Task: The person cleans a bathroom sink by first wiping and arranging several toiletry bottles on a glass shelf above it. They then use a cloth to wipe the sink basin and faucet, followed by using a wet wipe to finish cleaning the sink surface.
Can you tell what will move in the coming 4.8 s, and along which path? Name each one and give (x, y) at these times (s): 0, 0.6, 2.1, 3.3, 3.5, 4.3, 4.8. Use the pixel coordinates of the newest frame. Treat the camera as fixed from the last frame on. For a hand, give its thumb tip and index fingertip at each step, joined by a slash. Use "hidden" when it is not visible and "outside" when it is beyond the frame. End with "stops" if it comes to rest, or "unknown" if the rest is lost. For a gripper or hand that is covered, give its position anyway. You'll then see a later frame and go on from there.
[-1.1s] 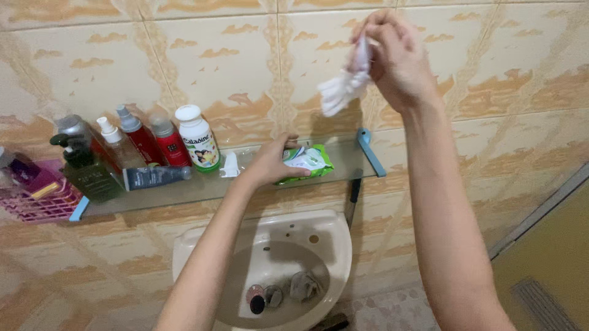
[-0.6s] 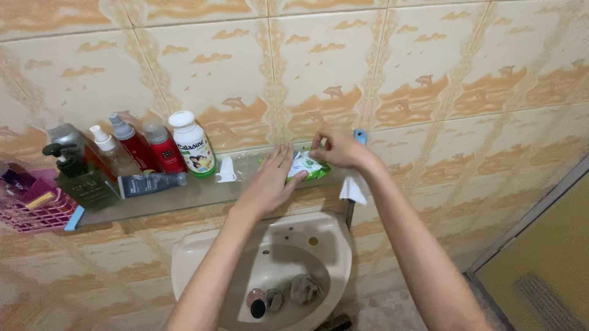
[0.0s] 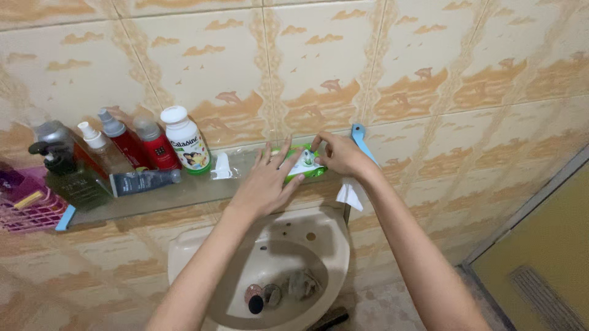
white wet wipe: (350, 194) (309, 200) (251, 289) (271, 280) (271, 294) (238, 274) (194, 302)
green wet wipes pack: (302, 164) (289, 164) stops
left hand: (302, 178)/(300, 146) (326, 217)/(319, 188) (247, 296)/(251, 284) (245, 290)/(246, 289) (249, 286)/(247, 277) (192, 295)/(195, 296) (186, 322)/(182, 304)
right hand: (317, 161)/(317, 149) (328, 167)/(311, 148) (270, 258)/(264, 264) (290, 253)/(279, 253) (273, 262)/(265, 265) (254, 254)/(254, 255) (175, 316)/(192, 284)

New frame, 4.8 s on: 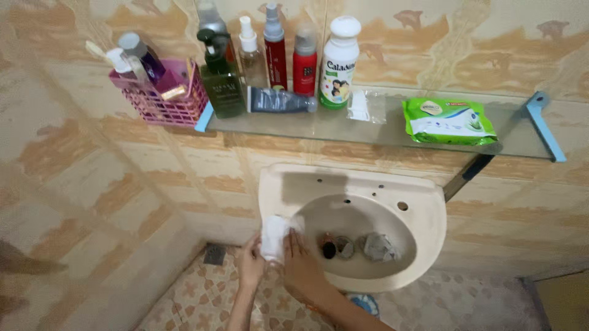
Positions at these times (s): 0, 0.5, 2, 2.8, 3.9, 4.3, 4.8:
white wet wipe: (277, 236) (260, 212) (289, 220) (325, 209) (414, 209) (411, 203) (378, 198)
left hand: (264, 251)/(261, 234) (257, 246)/(252, 228) (247, 266)/(248, 248) (256, 269)/(261, 253) (265, 247)/(254, 234) (269, 252)/(258, 234) (272, 251)/(262, 234)
right hand: (268, 245)/(282, 220) (272, 222)/(265, 202) (264, 203)/(286, 189) (331, 205)/(335, 192) (417, 223)/(432, 211) (411, 219)/(431, 205) (387, 214)/(393, 199)

